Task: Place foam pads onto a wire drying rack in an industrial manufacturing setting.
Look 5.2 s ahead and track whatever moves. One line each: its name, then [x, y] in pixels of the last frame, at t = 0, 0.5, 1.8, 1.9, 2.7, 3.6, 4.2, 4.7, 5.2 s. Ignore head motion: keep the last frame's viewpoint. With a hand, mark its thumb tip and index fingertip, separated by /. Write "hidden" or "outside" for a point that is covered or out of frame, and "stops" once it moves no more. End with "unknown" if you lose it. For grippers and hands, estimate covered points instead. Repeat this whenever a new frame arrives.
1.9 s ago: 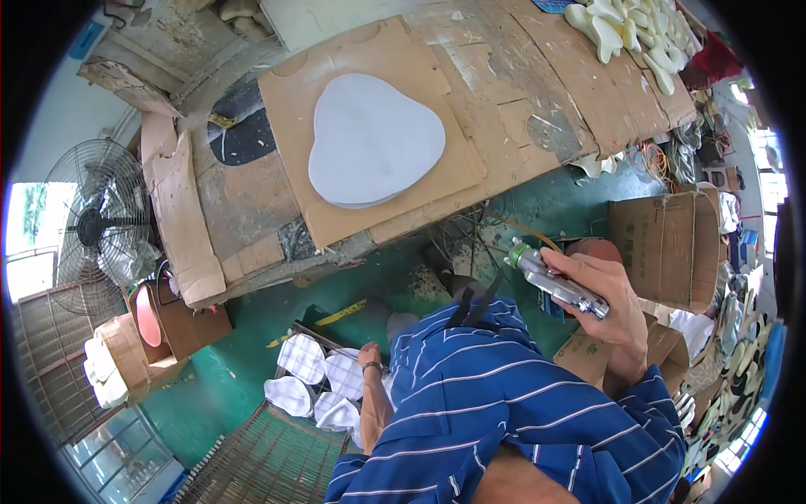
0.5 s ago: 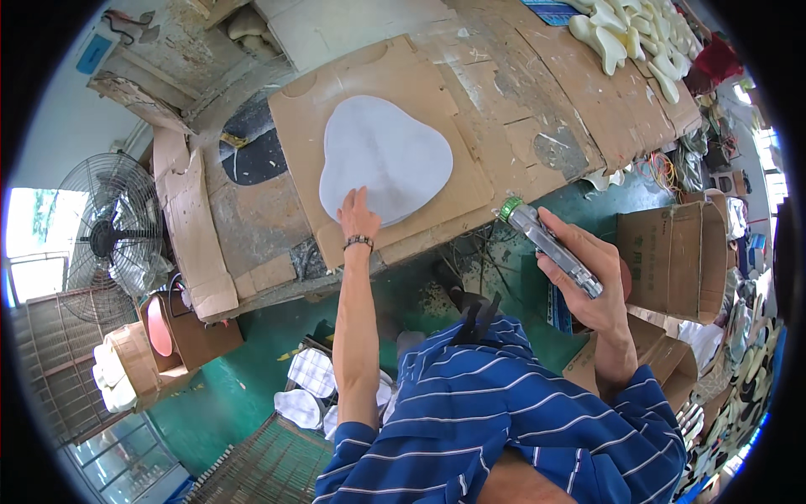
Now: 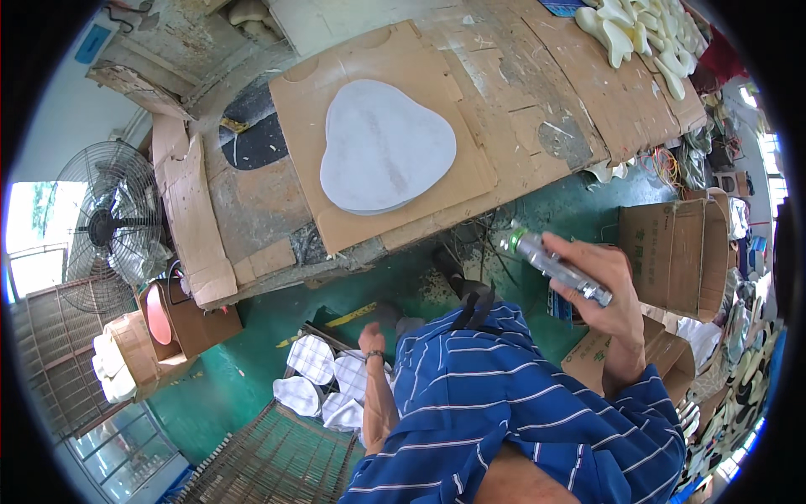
metal spray gun with green collar: [557, 266] [575, 261] [556, 300] [560, 294] [587, 279] [580, 272] [513, 230] [424, 164] [416, 217]
white saddle-shaped foam pad: [383, 146] [383, 146] [383, 146] [383, 146] [383, 146] [387, 144] [395, 130] [327, 52] [260, 474]
left hand: [376, 332]/[377, 323] [379, 332]/[380, 327] [343, 216]/[332, 205] [344, 209]/[331, 200] [346, 206]/[333, 199] [348, 190]/[343, 189] [353, 170]/[349, 161] [290, 91]/[278, 69] [285, 380]/[270, 372]
right hand: [560, 287]/[551, 235] [573, 280]/[574, 230] [569, 320]/[552, 267] [569, 316]/[556, 262] [580, 307]/[579, 260] [573, 293]/[578, 241] [516, 248]/[504, 207] [426, 169]/[414, 144] [423, 232]/[404, 199]

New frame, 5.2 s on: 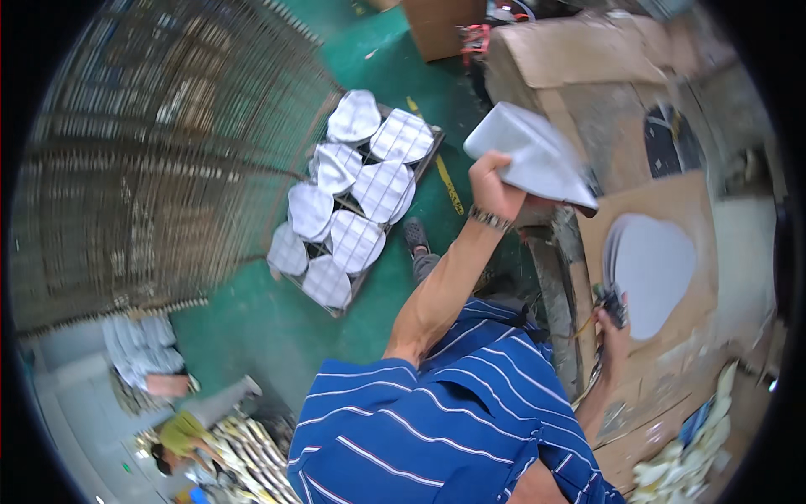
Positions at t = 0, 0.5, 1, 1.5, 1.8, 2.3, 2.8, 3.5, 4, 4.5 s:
metal spray gun with green collar: [611, 305] [485, 247] [352, 196] [321, 208] [368, 190] [405, 203] [410, 212] [452, 234] [547, 300] [575, 390]
white saddle-shaped foam pad: [531, 154] [271, 212] [232, 226] [222, 209] [219, 214] [228, 253] [231, 252] [241, 238] hidden hidden
left hand: [508, 159]/[510, 137] [317, 243]/[315, 238] [274, 260]/[272, 258] [263, 263]/[265, 255] [277, 269]/[279, 262] [274, 277]/[275, 277] [294, 254]/[301, 250] [396, 298]/[400, 301] [409, 217]/[412, 219] [456, 192]/[456, 192]
right hand: [602, 312]/[622, 294] [481, 260]/[491, 229] [351, 202]/[353, 185] [325, 206]/[321, 206] [372, 191]/[369, 185] [405, 212]/[412, 207] [408, 223]/[413, 217] [451, 247]/[449, 224] [533, 311]/[560, 290] [557, 394]/[590, 387]

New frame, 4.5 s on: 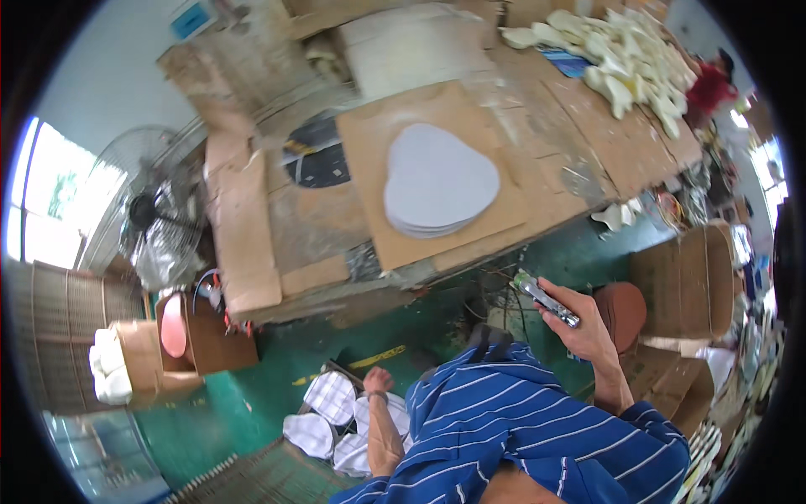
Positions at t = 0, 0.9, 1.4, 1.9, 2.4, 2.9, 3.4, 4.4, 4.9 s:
metal spray gun with green collar: [545, 299] [596, 240] [606, 249] [577, 213] [604, 230] [607, 254] [599, 256] [602, 247] [609, 242]
left hand: [380, 367]/[380, 366] [392, 344]/[389, 342] [407, 352]/[404, 351] [401, 353]/[399, 351] [402, 345]/[399, 344] [398, 274]/[392, 266] [390, 220]/[378, 213] [376, 228]/[376, 223] [378, 267]/[378, 263]
right hand: [548, 317]/[543, 281] [595, 259]/[592, 220] [606, 264]/[601, 226] [576, 232]/[571, 191] [603, 246]/[601, 208] [609, 269]/[601, 229] [598, 274]/[595, 234] [600, 270]/[595, 227] [605, 261]/[603, 223]

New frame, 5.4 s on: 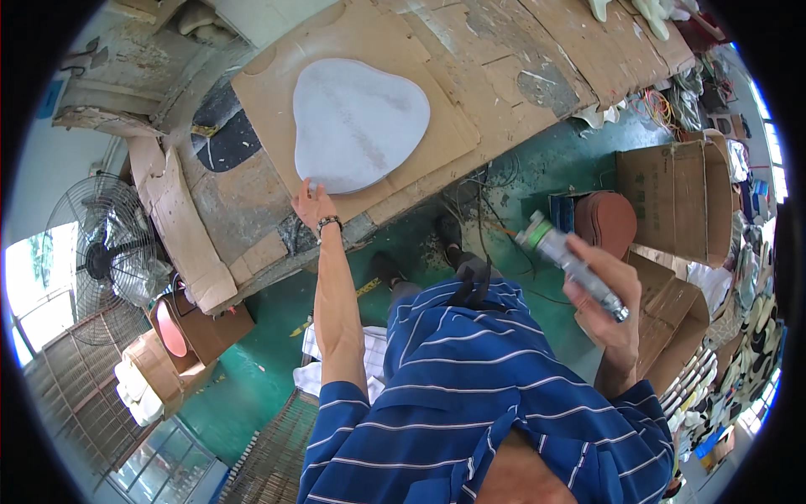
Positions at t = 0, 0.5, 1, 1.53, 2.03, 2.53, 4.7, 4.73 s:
metal spray gun with green collar: [574, 266] [600, 280] [581, 254] [508, 225] [441, 261] [386, 350] [392, 365] [392, 361]
white saddle-shaped foam pad: [356, 125] [355, 126] [357, 121] [186, 141] [345, 386] [422, 417] [468, 418] [470, 419]
left hand: [320, 186]/[307, 180] [317, 189]/[307, 182] [330, 169]/[327, 168] [192, 187]/[166, 155] [355, 388]/[343, 386] [433, 427]/[432, 427] [475, 428]/[474, 428] [476, 431]/[477, 430]
right hand: [565, 294]/[563, 243] [592, 298]/[598, 250] [575, 271]/[576, 229] [512, 244]/[495, 216] [454, 266]/[428, 260] [396, 355]/[385, 347] [393, 367]/[390, 364] [391, 363]/[389, 361]

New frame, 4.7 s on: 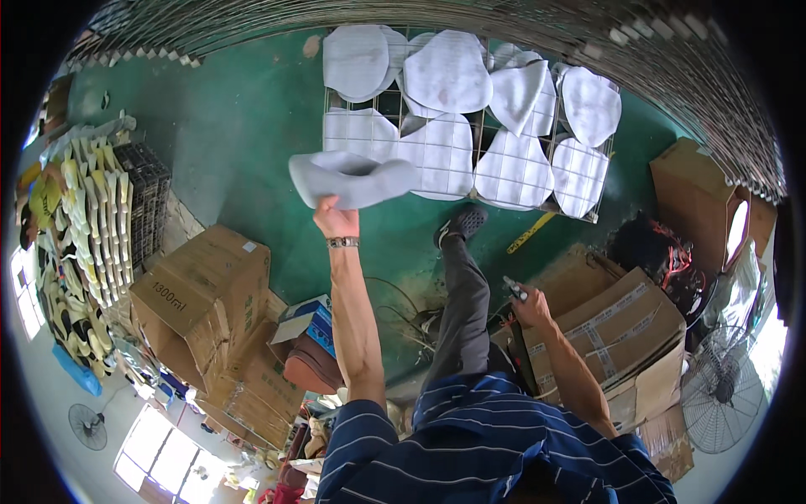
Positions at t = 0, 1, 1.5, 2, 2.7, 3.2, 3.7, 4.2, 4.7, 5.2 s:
metal spray gun with green collar: [516, 290] [494, 245] [522, 299] [523, 306] [533, 384] [484, 484] outside outside outside outside
white saddle-shaped foam pad: [351, 180] [391, 203] [324, 140] [350, 147] [376, 165] hidden hidden hidden hidden hidden
left hand: [335, 198]/[328, 177] [366, 244]/[366, 223] [321, 171]/[313, 157] [383, 170]/[387, 178] [487, 217]/[484, 207] [510, 281]/[512, 268] [509, 317]/[511, 310] [521, 329]/[522, 316] [522, 325]/[523, 314] [528, 332]/[530, 320]
right hand: [518, 296]/[519, 280] [497, 253]/[493, 244] [520, 307]/[523, 295] [519, 315]/[523, 299] [524, 392]/[535, 378] [481, 483]/[492, 482] outside outside outside outside

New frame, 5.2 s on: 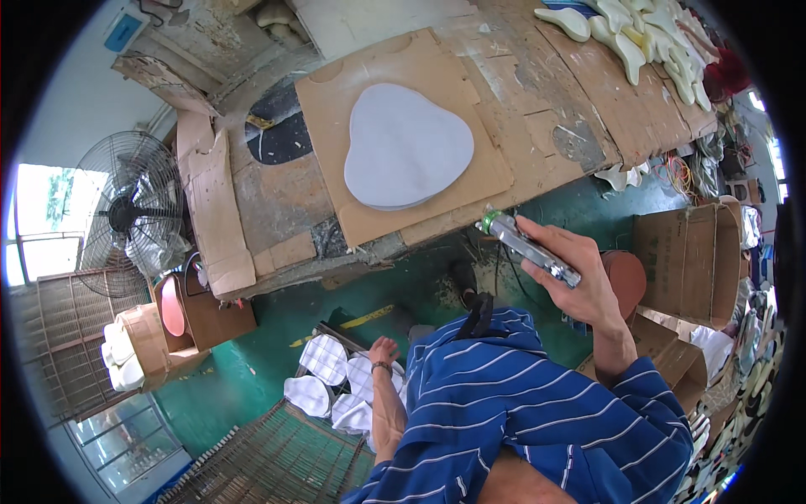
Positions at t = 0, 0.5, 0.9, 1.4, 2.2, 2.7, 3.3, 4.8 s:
metal spray gun with green collar: [530, 249] [567, 225] [565, 240] [575, 264] [578, 272] [608, 269] [563, 277] [404, 348]
white saddle-shaped foam pad: [404, 145] [404, 145] [404, 145] [404, 145] [404, 145] [408, 145] [365, 64] [404, 419]
left hand: [387, 339]/[383, 336] [389, 344]/[388, 341] [385, 330]/[382, 327] [379, 293]/[373, 287] [370, 202]/[356, 195] [362, 191]/[357, 190] [308, 95]/[301, 74] [426, 422]/[425, 421]
right hand: [531, 268]/[521, 221] [565, 242]/[563, 199] [559, 257]/[558, 213] [573, 281]/[573, 235] [582, 298]/[578, 243] [602, 287]/[607, 242] [560, 294]/[558, 255] [409, 354]/[406, 345]

